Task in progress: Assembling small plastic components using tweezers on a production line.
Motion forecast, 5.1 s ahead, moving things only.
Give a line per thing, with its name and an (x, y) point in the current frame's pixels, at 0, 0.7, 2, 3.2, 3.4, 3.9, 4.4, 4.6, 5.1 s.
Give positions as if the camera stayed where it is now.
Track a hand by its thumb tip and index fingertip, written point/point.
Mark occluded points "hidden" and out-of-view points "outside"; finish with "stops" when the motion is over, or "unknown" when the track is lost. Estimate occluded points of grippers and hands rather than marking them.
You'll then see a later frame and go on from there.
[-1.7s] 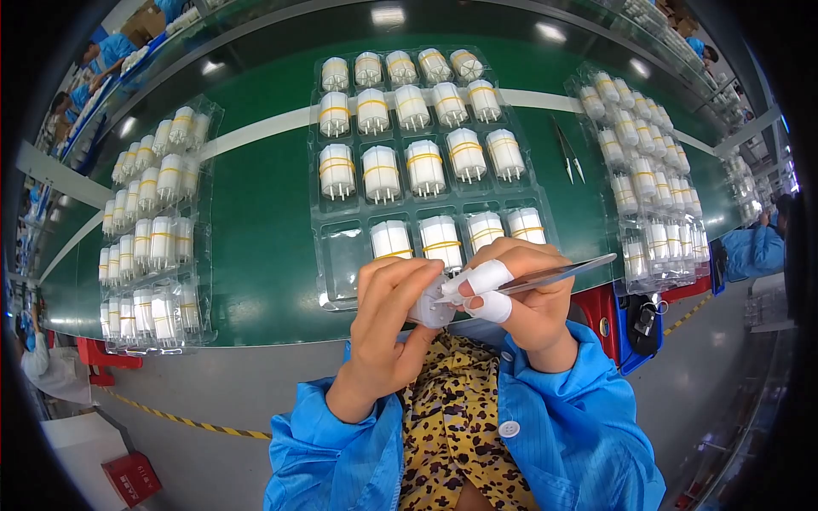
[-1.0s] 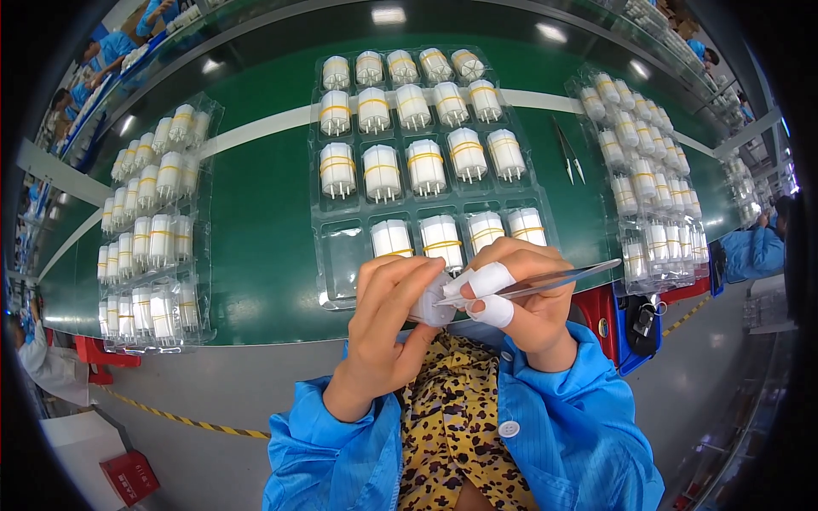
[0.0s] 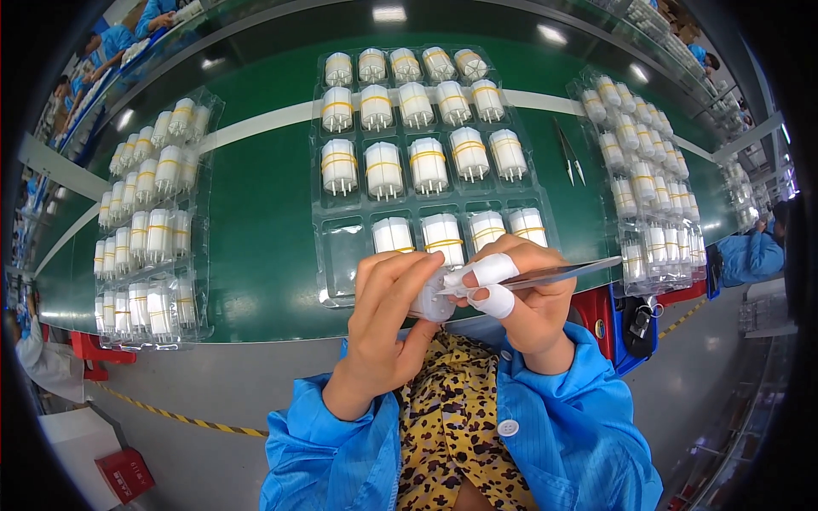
metal tweezers: (530, 280) (534, 287) (539, 257) (592, 228) (587, 227) (540, 272) (525, 289) (519, 283) (531, 283)
white plastic component bundle with yellow band: (428, 294) (431, 290) (431, 287) (348, 253) stops
left hand: (431, 315)/(441, 258) (440, 314)/(441, 255) (450, 318)/(435, 244) (374, 257)/(333, 216) (385, 255)/(342, 212) (477, 309)/(475, 274) (472, 314)/(481, 276) (469, 303)/(476, 285) (487, 314)/(489, 272)
right hand: (473, 294)/(473, 281) (469, 300)/(471, 273) (493, 274)/(488, 244) (570, 219)/(575, 198) (565, 218)/(568, 196) (495, 270)/(503, 243) (475, 297)/(488, 257) (474, 294)/(483, 257) (487, 268)/(506, 237)

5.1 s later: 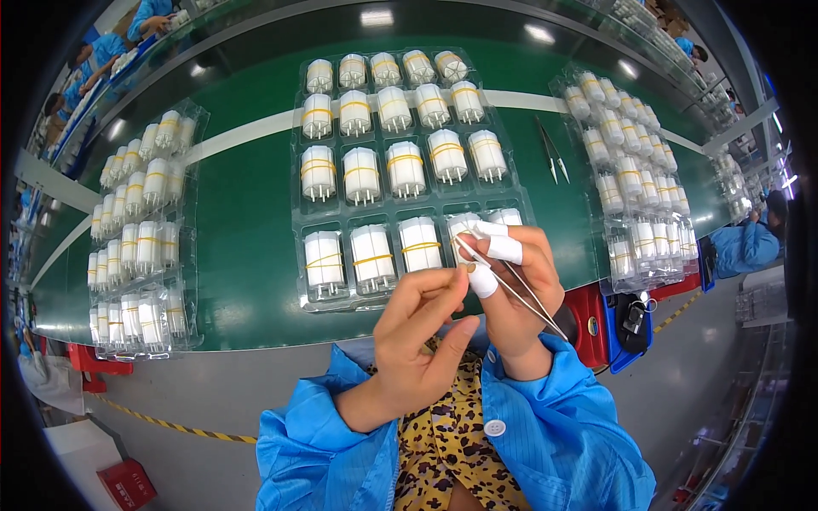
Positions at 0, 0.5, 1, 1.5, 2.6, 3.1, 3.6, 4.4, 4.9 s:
metal tweezers: (511, 284) (508, 303) (499, 277) (515, 248) (512, 288) (514, 292) (510, 293) (512, 296) (511, 301)
white plastic component bundle with yellow band: (372, 254) (372, 254) (372, 254) (372, 254) (404, 296) stops
left hand: (467, 317)/(467, 274) (432, 304)/(440, 283) (429, 304)/(434, 290) (382, 271)/(364, 232) (420, 312)/(403, 267) (416, 314)/(405, 267) (416, 318)/(407, 270) (411, 323)/(403, 273) (408, 321)/(402, 271)
right hand: (466, 270)/(484, 239) (462, 316)/(473, 275) (466, 297)/(457, 270) (510, 256)/(487, 235) (469, 306)/(472, 271) (459, 303)/(463, 267) (455, 304)/(457, 272) (452, 299)/(449, 279) (447, 300)/(444, 277)

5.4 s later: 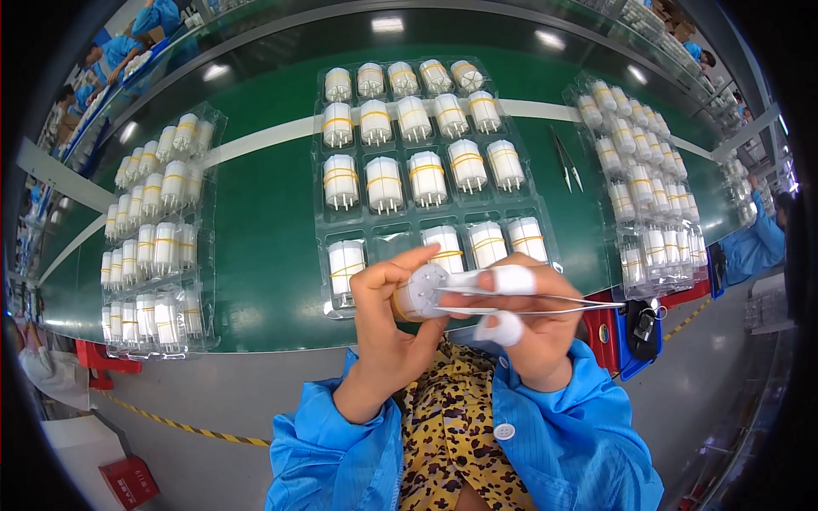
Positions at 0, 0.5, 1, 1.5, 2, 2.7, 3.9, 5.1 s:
metal tweezers: (530, 304) (530, 293) (519, 293) (520, 289) (525, 295) (521, 303) (527, 305) (519, 332)
white plastic component bundle with yellow band: (422, 293) (422, 289) (421, 291) (424, 290) (427, 292) (422, 294) (425, 311) (423, 311)
left hand: (449, 309)/(419, 268) (440, 310)/(414, 269) (426, 301)/(414, 271) (430, 300)/(419, 266) (431, 309)/(423, 273) (426, 314)/(425, 275) (440, 329)/(420, 288) (436, 326)/(420, 289)
right hand: (483, 320)/(486, 269) (490, 305)/(491, 264) (473, 307)/(471, 274) (478, 302)/(477, 278) (478, 308)/(474, 286) (463, 308)/(455, 287) (473, 317)/(474, 291) (461, 337)/(463, 312)

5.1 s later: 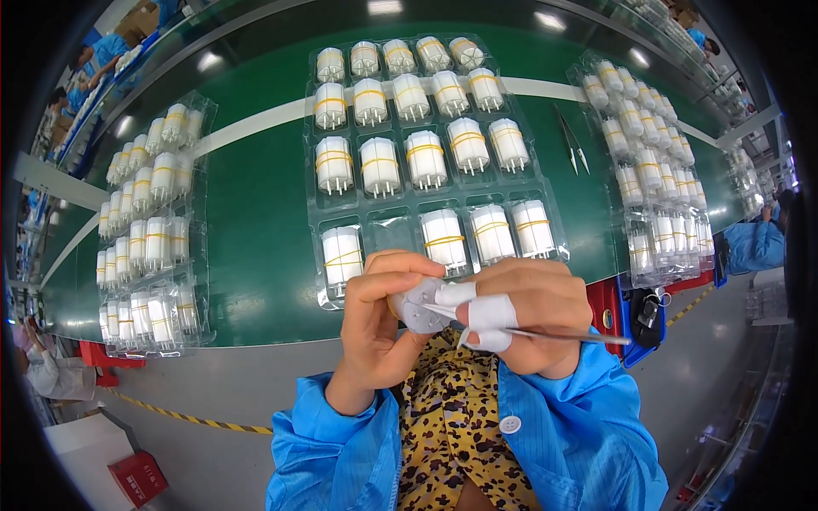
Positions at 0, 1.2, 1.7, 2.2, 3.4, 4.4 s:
metal tweezers: (525, 330) (526, 296) (528, 295) (530, 290) (530, 285) (533, 284)
left hand: (436, 319)/(418, 281) (438, 316)/(421, 269) (436, 315)/(421, 268) (434, 314)/(424, 268) (435, 309)/(426, 257) (433, 308)/(430, 259)
right hand: (463, 333)/(465, 308) (468, 305)/(467, 279) (470, 302)/(471, 279) (475, 296)/(479, 272) (475, 296)/(478, 266) (479, 292)/(483, 265)

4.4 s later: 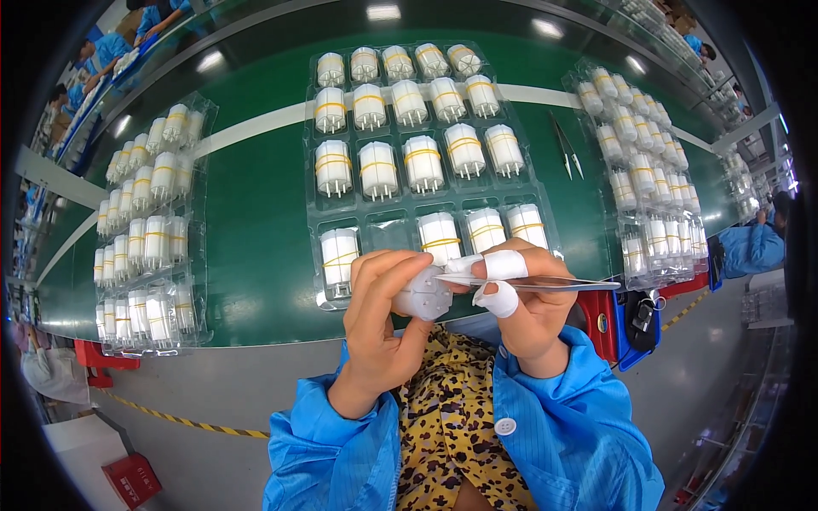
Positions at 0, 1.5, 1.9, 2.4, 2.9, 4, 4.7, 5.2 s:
metal tweezers: (528, 284) (534, 285) (533, 285) (533, 284) (530, 301) (528, 294) (539, 298) (540, 322)
white plastic component bundle with yellow band: (421, 293) (425, 295) (426, 295) (426, 297) (426, 294) (428, 302) (434, 299) (427, 308)
left hand: (430, 309)/(427, 260) (423, 309)/(430, 261) (424, 309)/(432, 262) (424, 310)/(433, 263) (418, 311)/(435, 262) (443, 327)/(440, 265) (449, 315)/(431, 268) (447, 325)/(435, 278)
right hand: (475, 292)/(479, 265) (484, 292)/(489, 267) (485, 294)/(491, 269) (486, 293)/(493, 268) (470, 299)/(472, 277) (473, 306)/(467, 280) (483, 317)/(486, 279) (486, 331)/(493, 298)

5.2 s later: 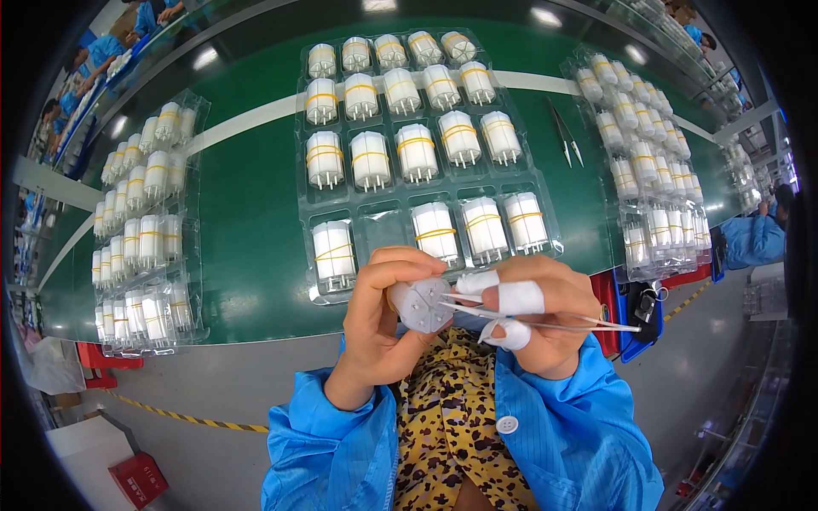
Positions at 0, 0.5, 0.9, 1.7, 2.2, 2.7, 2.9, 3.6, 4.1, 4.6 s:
metal tweezers: (538, 318) (532, 297) (526, 313) (528, 295) (528, 294) (528, 293) (527, 295) (550, 265) (532, 288) (528, 297)
white plastic component bundle with yellow band: (421, 303) (419, 301) (417, 302) (419, 294) (418, 295) (419, 294) (419, 293) (410, 285) (419, 288) (416, 287)
left hand: (442, 320)/(428, 272) (437, 314)/(425, 272) (437, 314)/(423, 270) (436, 311)/(422, 264) (435, 311)/(422, 266) (433, 311)/(421, 264) (432, 309)/(424, 264) (422, 302)/(411, 261) (441, 315)/(410, 275) (429, 306)/(411, 276)
right hand: (482, 327)/(487, 293) (469, 313)/(471, 285) (466, 314)/(466, 291) (467, 304)/(468, 276) unknown

